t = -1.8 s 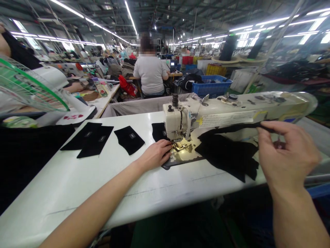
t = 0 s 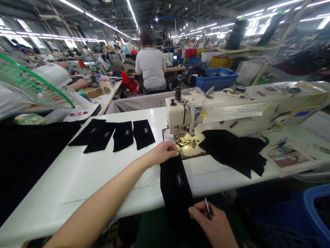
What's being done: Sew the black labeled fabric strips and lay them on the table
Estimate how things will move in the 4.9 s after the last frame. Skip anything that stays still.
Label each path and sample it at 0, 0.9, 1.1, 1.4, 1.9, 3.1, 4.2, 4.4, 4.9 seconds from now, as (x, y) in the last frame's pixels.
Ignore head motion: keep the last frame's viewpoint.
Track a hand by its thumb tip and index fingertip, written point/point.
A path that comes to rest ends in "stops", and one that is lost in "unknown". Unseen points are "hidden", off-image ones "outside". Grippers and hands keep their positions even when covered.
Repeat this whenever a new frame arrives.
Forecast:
black labeled fabric strip: (175, 186) (173, 172) (172, 171) (172, 170) (172, 170) (172, 158) (166, 134) (165, 132) (163, 128)
small thread snips: (208, 209) (198, 201) (196, 201) (195, 200) (194, 200) (192, 196) hidden hidden hidden
left hand: (178, 154)/(176, 155) (176, 147)/(177, 148) (176, 147)/(178, 147) (176, 146)/(178, 146) (175, 146)/(177, 145) (180, 191)/(186, 183) (176, 156)/(179, 153) (175, 151)/(178, 148) (174, 148)/(177, 144)
right hand: (190, 206)/(192, 218) (194, 190)/(185, 186) (193, 190)/(185, 187) (192, 189)/(184, 187) (190, 189)/(183, 186) (194, 189)/(183, 181) (187, 156)/(183, 154) (197, 155)/(191, 151) (224, 146)/(222, 142)

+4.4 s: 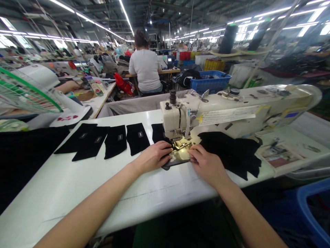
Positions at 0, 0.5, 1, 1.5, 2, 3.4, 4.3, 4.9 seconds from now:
black labeled fabric strip: (160, 136) (158, 132) (156, 131) (143, 135) (141, 138) stops
black labeled fabric strip: hidden (219, 147) (221, 151) (226, 156) (189, 182) (169, 196) (170, 183) (170, 176)
small thread snips: hidden hidden hidden (265, 163) (225, 185) (202, 202) (201, 222) (195, 213)
left hand: (171, 156)/(174, 152) (170, 152)/(174, 147) (169, 144)/(170, 144) (151, 145)/(150, 138) (173, 190)/(185, 181) (170, 167)/(170, 168) (171, 155)/(173, 155) (171, 151)/(173, 150)
right hand: (194, 158)/(188, 155) (221, 149)/(218, 145) (231, 147)/(228, 149) (249, 152)/(246, 142) (211, 180)/(204, 172) (184, 202)/(183, 205) (196, 204)/(183, 199) (193, 198)/(183, 194)

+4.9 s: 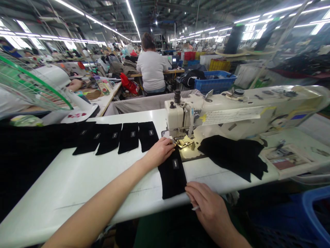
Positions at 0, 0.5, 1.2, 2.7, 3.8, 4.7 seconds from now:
black labeled fabric strip: (172, 172) (172, 171) (174, 169) (169, 144) (163, 128) (160, 127)
left hand: (174, 149)/(176, 148) (174, 148)/(176, 147) (173, 155)/(178, 152) (178, 173)/(181, 167) (174, 151)/(176, 147) (169, 140)/(171, 138)
right hand: (195, 194)/(184, 190) (194, 193)/(184, 191) (197, 195)/(185, 189) (187, 169)/(180, 166) (196, 168)/(186, 161) (236, 151)/(234, 151)

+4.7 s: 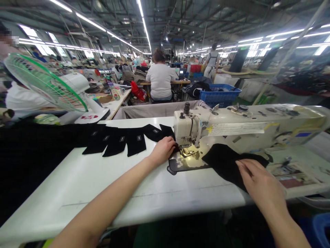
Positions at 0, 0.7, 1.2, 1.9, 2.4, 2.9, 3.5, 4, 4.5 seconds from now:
black labeled fabric strip: (227, 164) (193, 174) (183, 187) (197, 203) (181, 198) (178, 186) (178, 182) (178, 180) (177, 178)
small thread snips: hidden hidden (222, 192) (216, 205) (212, 213) (206, 212) hidden hidden hidden
left hand: (175, 147)/(177, 146) (174, 158)/(183, 177) (176, 175)/(183, 171) (196, 203)/(198, 175) (182, 167)/(179, 167) (178, 155)/(179, 157) (180, 156)/(180, 157) (180, 155)/(181, 154) (179, 155)/(181, 154)
right hand: (241, 164)/(239, 164) (209, 190)/(206, 181) (208, 187)/(206, 175) (205, 192)/(195, 189) (196, 209)/(193, 213) (193, 203)/(190, 202) (199, 202)/(190, 199) (197, 201)/(189, 198) (196, 199)/(188, 198)

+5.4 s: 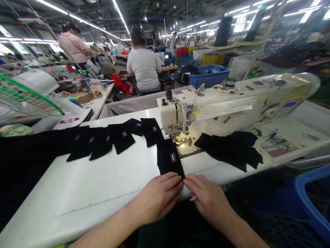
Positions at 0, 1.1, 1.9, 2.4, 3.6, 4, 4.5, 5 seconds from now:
black labeled fabric strip: (152, 131) (152, 131) (152, 131) (152, 131) (117, 124) (115, 127) stops
black labeled fabric strip: (169, 160) (165, 144) (161, 133) (159, 131) (127, 140) (125, 137) (120, 144) (120, 144)
black labeled fabric strip: hidden hidden hidden (223, 148) (223, 148) (223, 147) (197, 158) (213, 170)
left hand: (178, 196)/(186, 188) (174, 168)/(180, 163) (170, 150)/(174, 148) (170, 147)/(174, 145) (135, 138)/(131, 129) (138, 141)/(137, 138) (194, 159)/(191, 151) (181, 188)/(181, 175)
right hand: (197, 191)/(183, 182) (183, 162)/(177, 159) (184, 157)/(177, 154) (189, 161)/(180, 157) (204, 161)/(198, 159) (242, 141)/(238, 141) (217, 159)/(211, 152) (228, 148)/(222, 147)

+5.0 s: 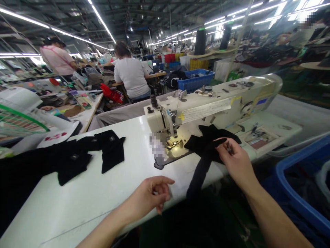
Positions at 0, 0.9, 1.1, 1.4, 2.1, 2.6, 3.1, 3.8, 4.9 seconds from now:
black labeled fabric strip: (202, 169) (167, 184) (167, 179) (165, 179) (164, 175) (165, 174) (164, 173) (162, 164) (156, 147)
small thread snips: (228, 148) (196, 193) (194, 193) (190, 197) (189, 201) (187, 200) (186, 198) (189, 200) hidden
left hand: (173, 191)/(173, 178) (161, 152)/(160, 155) (162, 148)/(162, 151) (165, 150)/(164, 150) (164, 151)/(166, 151) (163, 151)/(166, 150) (161, 150)/(166, 148) (174, 196)/(180, 188) (168, 169)/(171, 164)
right hand: (212, 147)/(208, 146) (183, 192)/(182, 198) (182, 190)/(178, 183) (178, 193)/(175, 190) (185, 191)/(177, 190) (185, 190)/(177, 189) (186, 188)/(177, 188) (190, 191)/(178, 188) (176, 165)/(172, 164)

